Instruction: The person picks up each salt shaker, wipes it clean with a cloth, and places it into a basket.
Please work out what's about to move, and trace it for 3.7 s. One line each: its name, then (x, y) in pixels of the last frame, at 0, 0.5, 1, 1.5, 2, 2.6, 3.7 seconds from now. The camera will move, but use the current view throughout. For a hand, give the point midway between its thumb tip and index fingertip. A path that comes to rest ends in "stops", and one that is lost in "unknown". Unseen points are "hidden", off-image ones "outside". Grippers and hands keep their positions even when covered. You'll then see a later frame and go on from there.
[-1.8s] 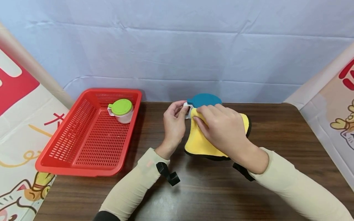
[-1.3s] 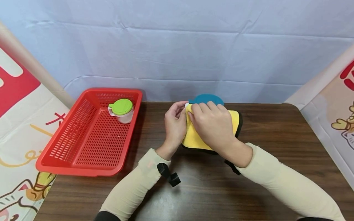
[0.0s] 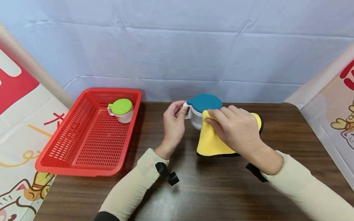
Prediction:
salt shaker with blue lid: (203, 109) (202, 111) (203, 110) (202, 110) (202, 110) (204, 112) (209, 115)
yellow cloth with black trim: (222, 135) (232, 132) (235, 127) (235, 122) (235, 119) (237, 115) (217, 91)
right hand: (213, 115) (224, 110) (227, 103) (227, 99) (226, 98) (228, 94) (201, 94)

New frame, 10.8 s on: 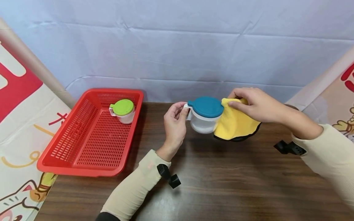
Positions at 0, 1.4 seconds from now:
yellow cloth with black trim: (237, 120) (222, 93)
right hand: (231, 105) (210, 88)

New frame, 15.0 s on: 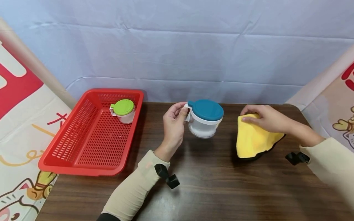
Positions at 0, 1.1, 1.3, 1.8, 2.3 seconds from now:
salt shaker with blue lid: (205, 118) (199, 117) (199, 117) (198, 115) (194, 114)
yellow cloth with black trim: (257, 138) (283, 165) stops
left hand: (192, 105) (185, 104) (186, 104) (186, 101) (183, 97)
right hand: (245, 118) (275, 152) stops

